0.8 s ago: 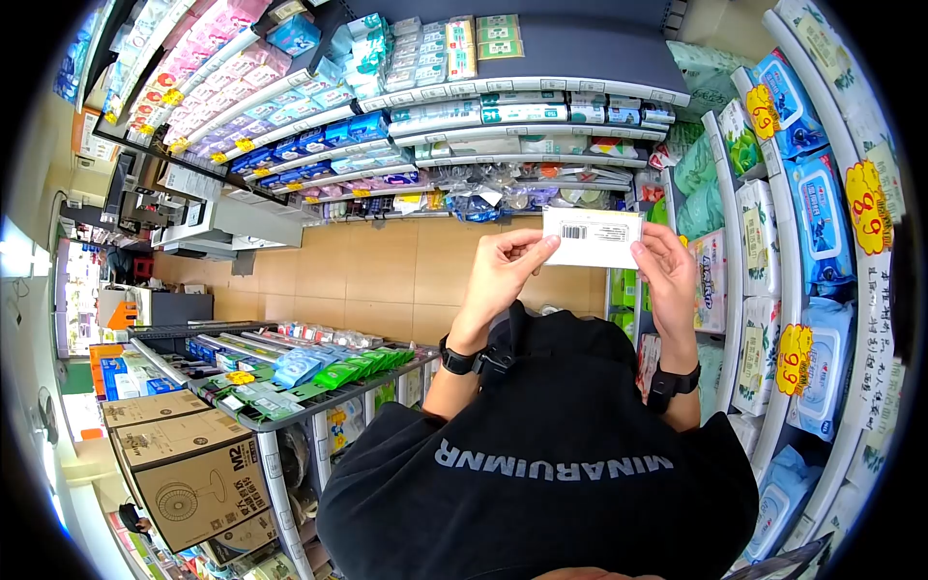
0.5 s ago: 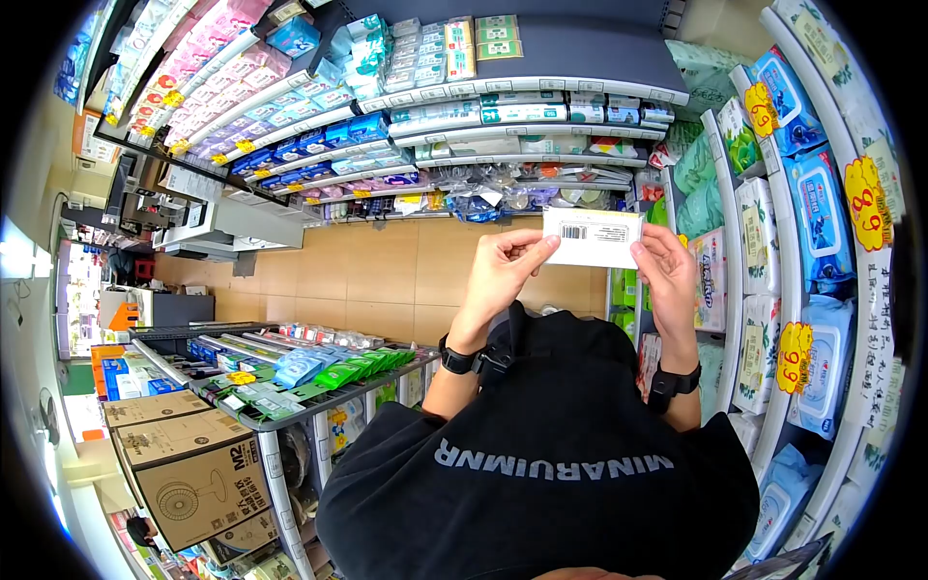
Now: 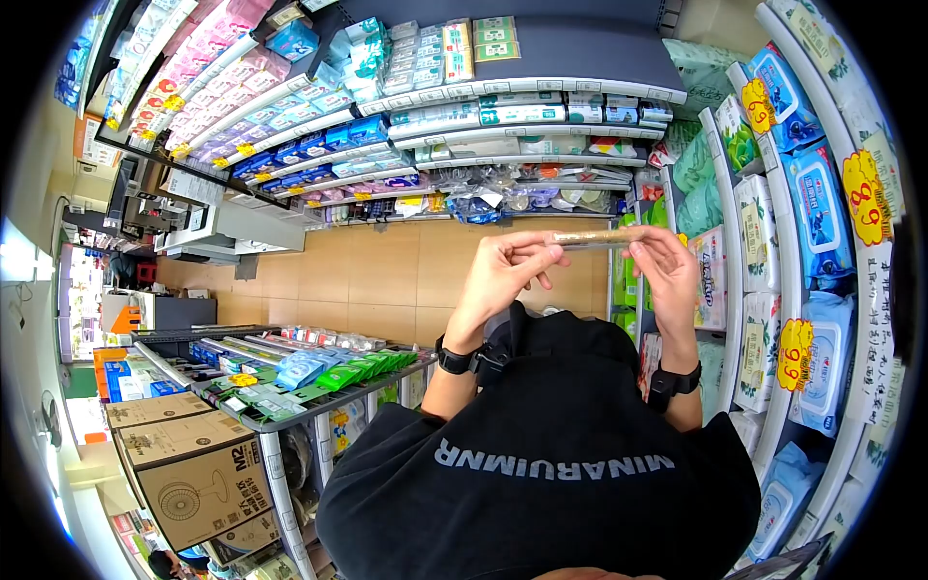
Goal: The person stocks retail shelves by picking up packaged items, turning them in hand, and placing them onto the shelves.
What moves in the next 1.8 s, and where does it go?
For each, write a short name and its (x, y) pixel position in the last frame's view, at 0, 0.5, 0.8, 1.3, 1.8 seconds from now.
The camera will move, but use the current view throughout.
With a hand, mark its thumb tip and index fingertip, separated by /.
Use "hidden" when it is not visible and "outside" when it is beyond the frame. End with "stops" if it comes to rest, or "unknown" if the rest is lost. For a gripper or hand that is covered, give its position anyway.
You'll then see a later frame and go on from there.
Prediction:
green and white toothpick packet: (594, 239) (585, 234) (572, 232) (530, 209) (505, 107)
left hand: (559, 254)/(562, 237) (556, 247)/(557, 214) (543, 245)/(527, 202) (504, 222)/(497, 208) (478, 117)/(477, 111)
right hand: (636, 249)/(633, 234) (634, 250)/(631, 231) (619, 249)/(617, 224) (568, 228)/(563, 197) (533, 120)/(528, 98)

